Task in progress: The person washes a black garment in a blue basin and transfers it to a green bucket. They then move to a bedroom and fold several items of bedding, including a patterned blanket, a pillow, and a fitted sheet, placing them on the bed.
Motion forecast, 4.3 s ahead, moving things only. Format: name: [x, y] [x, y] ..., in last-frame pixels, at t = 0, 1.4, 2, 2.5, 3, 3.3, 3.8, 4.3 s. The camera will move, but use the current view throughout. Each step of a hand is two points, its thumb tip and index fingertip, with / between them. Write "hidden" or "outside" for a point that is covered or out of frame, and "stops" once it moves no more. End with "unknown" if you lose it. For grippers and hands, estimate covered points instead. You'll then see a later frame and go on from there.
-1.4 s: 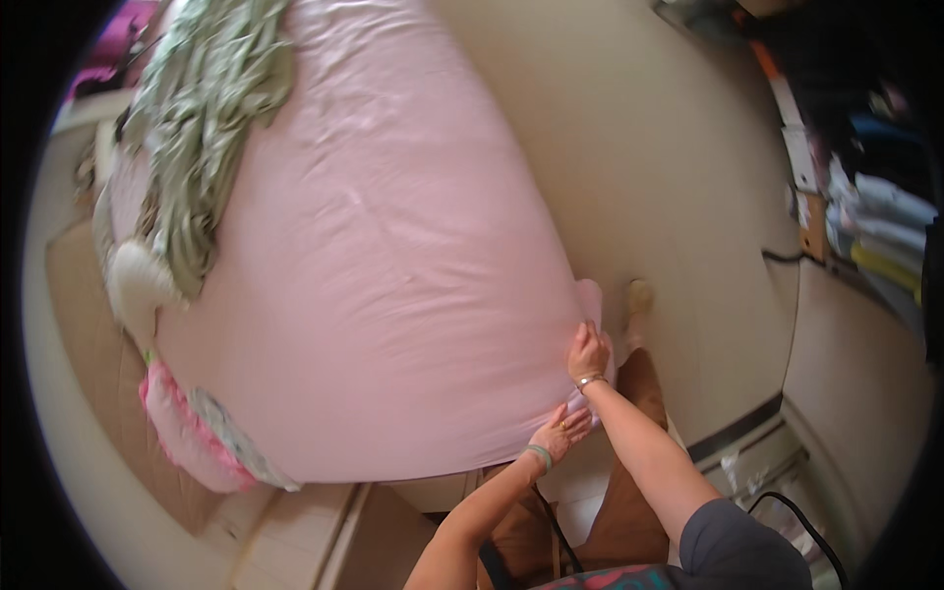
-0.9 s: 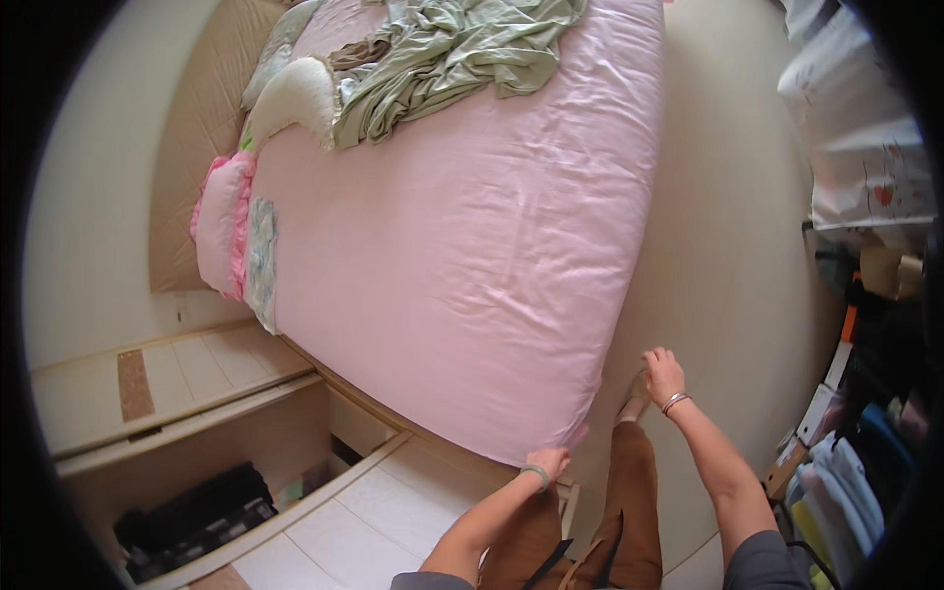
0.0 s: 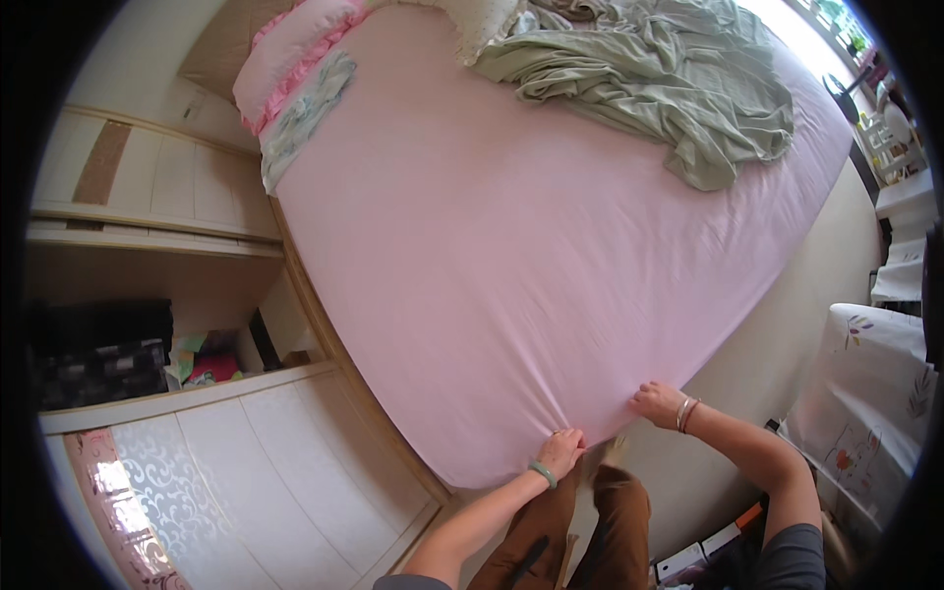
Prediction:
light green patterned blanket: [671, 81] [671, 81] [671, 81] [671, 81] [671, 81] [671, 81] [680, 95] [695, 119]
pink fitted sheet: [501, 236] [458, 272] [470, 280] [502, 108] stops
left hand: [585, 444]/[581, 438] [418, 443]/[410, 440] [463, 481]/[448, 479] [564, 275]/[550, 248] [743, 383]/[741, 378] [701, 208]/[700, 219] [680, 295]/[688, 288] [639, 421]/[626, 408]
right hand: [644, 407]/[639, 405] [495, 393]/[467, 380] [536, 509]/[521, 505] [560, 204]/[554, 172] [790, 201]/[796, 183] [757, 159]/[751, 166] [761, 157]/[749, 162] [798, 265]/[791, 273]

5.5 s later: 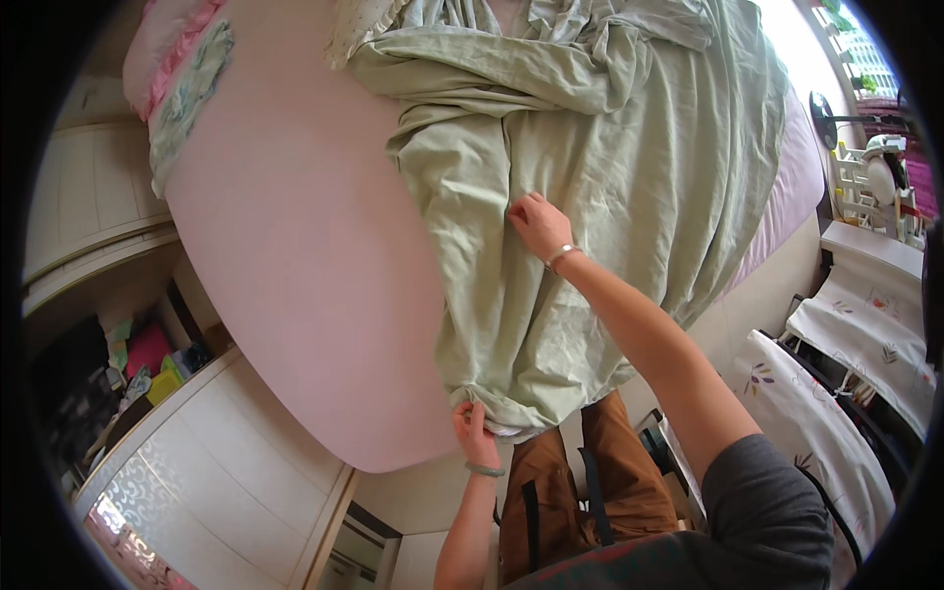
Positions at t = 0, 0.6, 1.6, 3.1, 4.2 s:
light green patterned blanket: [583, 192] [590, 214] [653, 164] [708, 297] [696, 340]
left hand: [476, 407]/[470, 402] [479, 435]/[491, 421] [551, 452]/[537, 430] [580, 514]/[563, 470] [589, 523]/[595, 476]
right hand: [519, 217]/[523, 215] [673, 333]/[663, 338] [570, 441]/[544, 443] [847, 347]/[833, 320] [744, 447]/[736, 408]

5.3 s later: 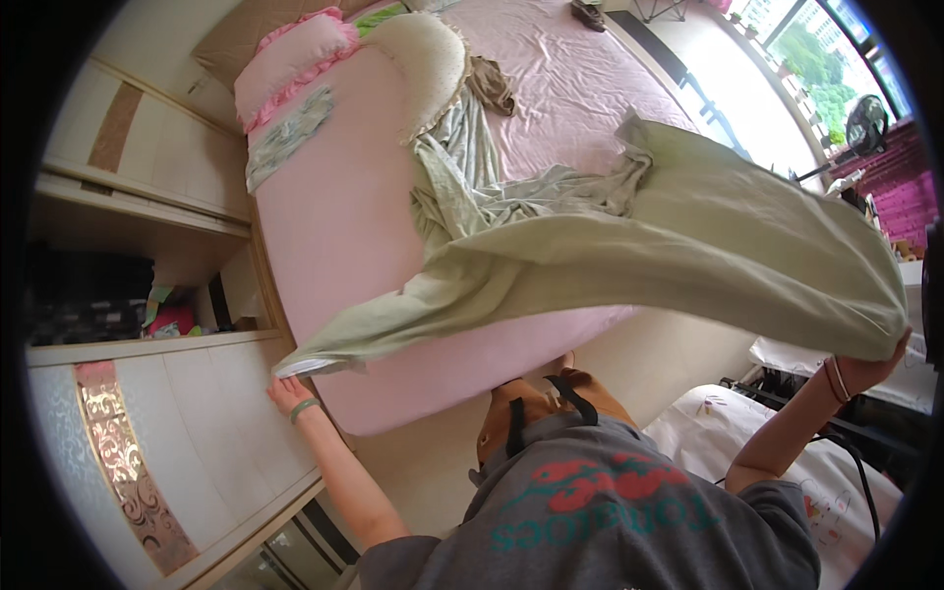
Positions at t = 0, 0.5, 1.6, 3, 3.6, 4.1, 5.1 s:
light green patterned blanket: [605, 251] [601, 273] [634, 284] [533, 259] [537, 254] [524, 257] [517, 254]
left hand: [275, 369]/[273, 367] [597, 354]/[606, 318] [568, 268]/[562, 277] [498, 252]/[517, 247] [509, 242]/[543, 243] [485, 237]/[518, 231] [539, 278]/[547, 259]
right hand: [893, 325]/[883, 293] [828, 335]/[823, 297] [790, 338]/[782, 328] [571, 269]/[561, 263] [541, 365]/[525, 331] [538, 344]/[552, 326] [628, 285]/[618, 257]

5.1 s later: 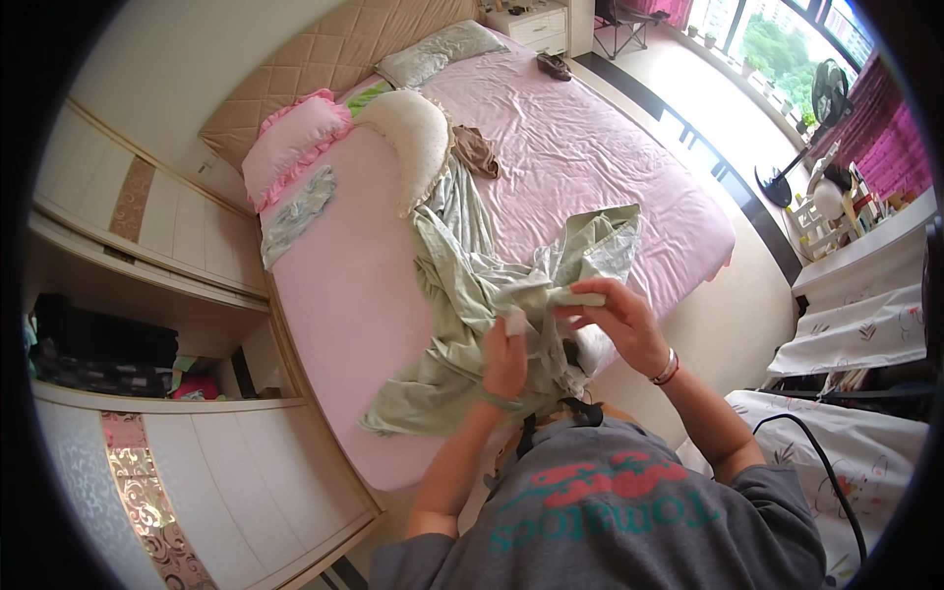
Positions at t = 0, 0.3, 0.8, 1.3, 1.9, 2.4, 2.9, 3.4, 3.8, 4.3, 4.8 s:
light green patterned blanket: [494, 302] [483, 306] [472, 318] [517, 312] [544, 319] [562, 316] [570, 326] [525, 330] [517, 345] [518, 309] [530, 320]
left hand: [519, 321]/[524, 304] [531, 306]/[528, 299] [542, 305]/[551, 289] [533, 337]/[530, 328] [527, 394]/[528, 388] [471, 292]/[475, 293] [499, 318]/[511, 306] [429, 397]/[433, 393] [497, 495]/[499, 496] [519, 372]/[519, 360] [538, 407]/[532, 394]
right hand: [587, 311]/[575, 290] [572, 331]/[572, 319] [566, 291]/[573, 280] [691, 160]/[708, 157] [767, 332]/[770, 317] [676, 438]/[671, 421] [663, 514]/[670, 506] [696, 423]/[702, 417] [698, 329]/[700, 321] [702, 251]/[701, 230] [581, 385]/[574, 374]

